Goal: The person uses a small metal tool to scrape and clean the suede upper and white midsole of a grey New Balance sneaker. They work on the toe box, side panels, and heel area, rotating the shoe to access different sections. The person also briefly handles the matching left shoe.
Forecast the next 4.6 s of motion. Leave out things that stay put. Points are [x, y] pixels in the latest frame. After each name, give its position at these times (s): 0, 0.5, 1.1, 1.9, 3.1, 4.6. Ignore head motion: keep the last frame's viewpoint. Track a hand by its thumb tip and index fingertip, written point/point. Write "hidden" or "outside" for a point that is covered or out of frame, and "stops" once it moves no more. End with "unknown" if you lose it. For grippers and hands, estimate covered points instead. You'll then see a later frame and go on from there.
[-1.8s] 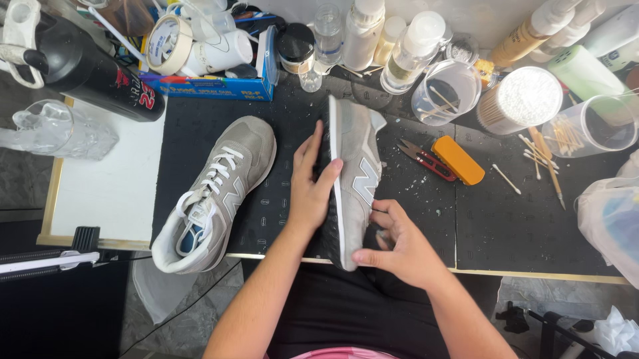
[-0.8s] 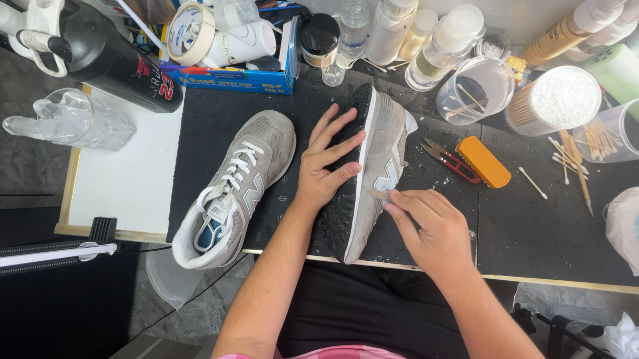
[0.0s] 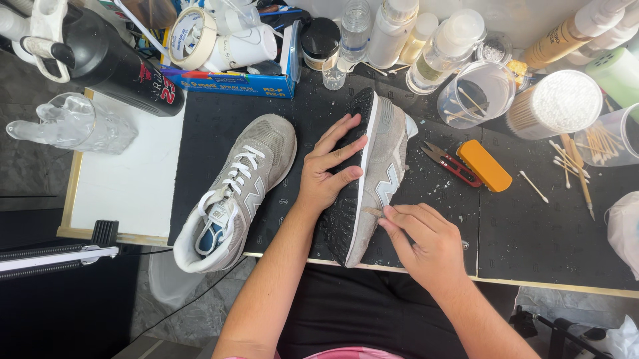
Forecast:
small metal scraping tool: [382, 214] [383, 216] [376, 229] [373, 239] [387, 209] [381, 215]
right hand: [384, 219]/[387, 209] [383, 223]/[386, 215] [382, 230]/[385, 222] [378, 245]/[383, 239] [391, 213]/[396, 206] [380, 224]/[385, 216]

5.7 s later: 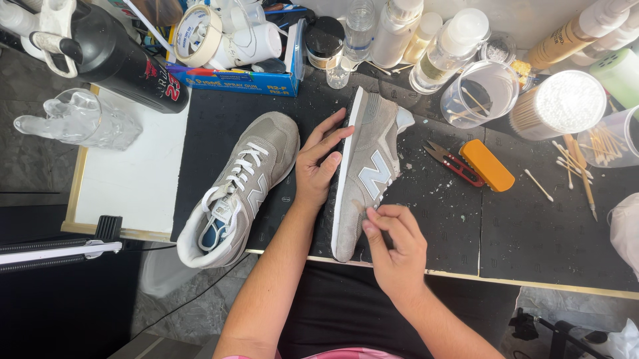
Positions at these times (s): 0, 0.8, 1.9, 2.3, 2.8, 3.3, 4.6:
small metal scraping tool: [367, 216] [363, 216] [357, 231] [379, 212] [363, 217] [364, 216] [373, 215]
right hand: [368, 222]/[369, 212] [367, 223]/[369, 216] [362, 236]/[365, 228] [375, 219]/[377, 212] [366, 222]/[368, 213] [368, 224]/[370, 217] [370, 212]/[373, 205]

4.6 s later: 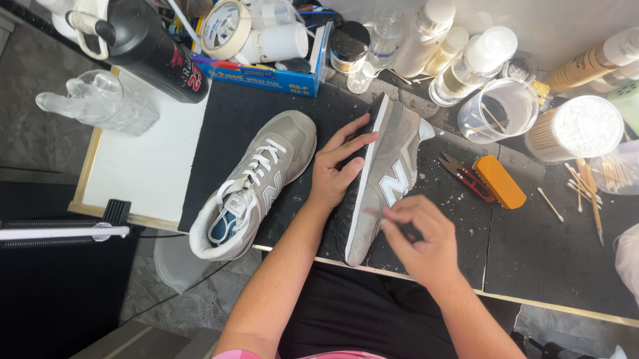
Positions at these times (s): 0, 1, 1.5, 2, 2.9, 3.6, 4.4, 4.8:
grey New Balance sneaker: [385, 177] [385, 176] [385, 178] [389, 178] [390, 180] [393, 172] [395, 197] [391, 187]
small metal scraping tool: [389, 220] [380, 229] [387, 239] [401, 224] [393, 243] [461, 253] [494, 243] [499, 222]
left hand: [362, 161]/[373, 134] [360, 160]/[371, 133] [361, 159]/[371, 133] [371, 165]/[381, 138] [375, 169]/[385, 140] [370, 176]/[357, 149] [412, 257]/[420, 224] [415, 213]/[405, 167]
right hand: [387, 218]/[391, 211] [381, 239]/[384, 234] [382, 239]/[385, 233] [400, 230]/[403, 220] [391, 248]/[397, 244] [425, 247]/[452, 216] [439, 267]/[452, 217] [474, 211]/[478, 190]

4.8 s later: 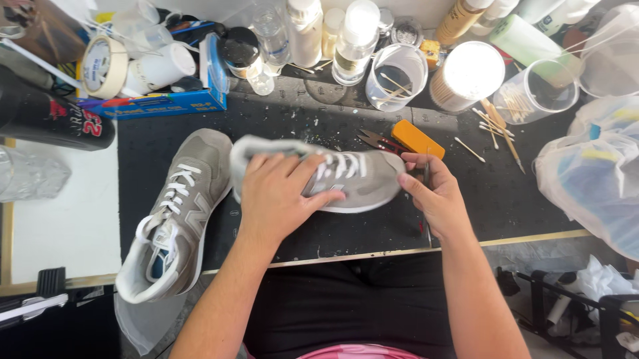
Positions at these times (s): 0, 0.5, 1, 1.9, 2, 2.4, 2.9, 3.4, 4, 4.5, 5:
grey New Balance sneaker: [318, 179] [291, 189] [295, 193] [292, 190] stops
small metal scraping tool: [426, 184] [388, 182] [390, 173] [388, 177] [384, 190] [388, 177] [389, 177] [392, 177] [378, 192] [370, 198] [378, 190]
left hand: [340, 198]/[319, 157] [317, 188]/[291, 170] [352, 220]/[341, 152] stops
right hand: [401, 181]/[402, 160] [388, 185]/[387, 179] [389, 176]/[389, 169] [383, 183]/[387, 175] [378, 189]/[382, 182] [383, 182]/[388, 177] [383, 182]/[389, 177] [386, 181]/[391, 178] [377, 192]/[382, 190] [372, 197]/[378, 195] [379, 194]/[384, 192]

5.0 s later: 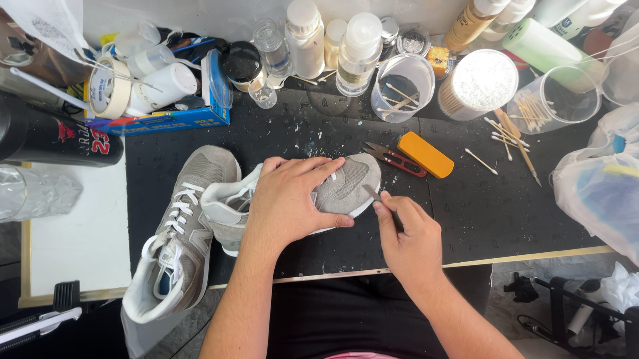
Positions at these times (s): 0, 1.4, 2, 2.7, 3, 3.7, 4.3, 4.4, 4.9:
small metal scraping tool: [379, 200] [392, 192] [385, 188] [376, 198] [376, 198] [378, 197] [379, 195] [378, 194] [373, 198]
left hand: [351, 232]/[340, 161] [360, 193]/[352, 163] [362, 199]/[356, 184] [363, 197]/[355, 184] [364, 198]/[355, 185] [363, 199]/[354, 184] [364, 199]/[355, 185] [364, 198]/[356, 183] [360, 197]/[351, 177]
right hand: [381, 204]/[385, 202] [391, 191]/[393, 180] [384, 193]/[384, 180] [370, 202]/[373, 191] [373, 201]/[375, 190] [374, 200]/[375, 193] [375, 197]/[378, 187] [372, 199]/[374, 189] [368, 202]/[368, 190]

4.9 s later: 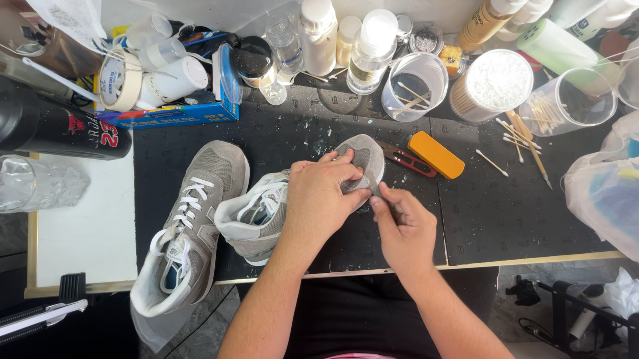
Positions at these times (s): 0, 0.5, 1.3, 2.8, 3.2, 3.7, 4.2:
small metal scraping tool: [380, 196] [379, 192] [402, 190] [378, 204] [386, 198] [386, 201] [417, 201]
left hand: [367, 195]/[359, 175] [361, 192]/[349, 167] [365, 177]/[362, 160] [372, 222]/[353, 154] [372, 227]/[354, 154] [374, 225]/[357, 152] [375, 180]/[363, 186]
right hand: [375, 201]/[375, 189] [379, 198]/[381, 188] [404, 183]/[405, 170] [381, 209]/[385, 199] [389, 204]/[390, 195] [393, 206]/[392, 197] [399, 206]/[399, 181]

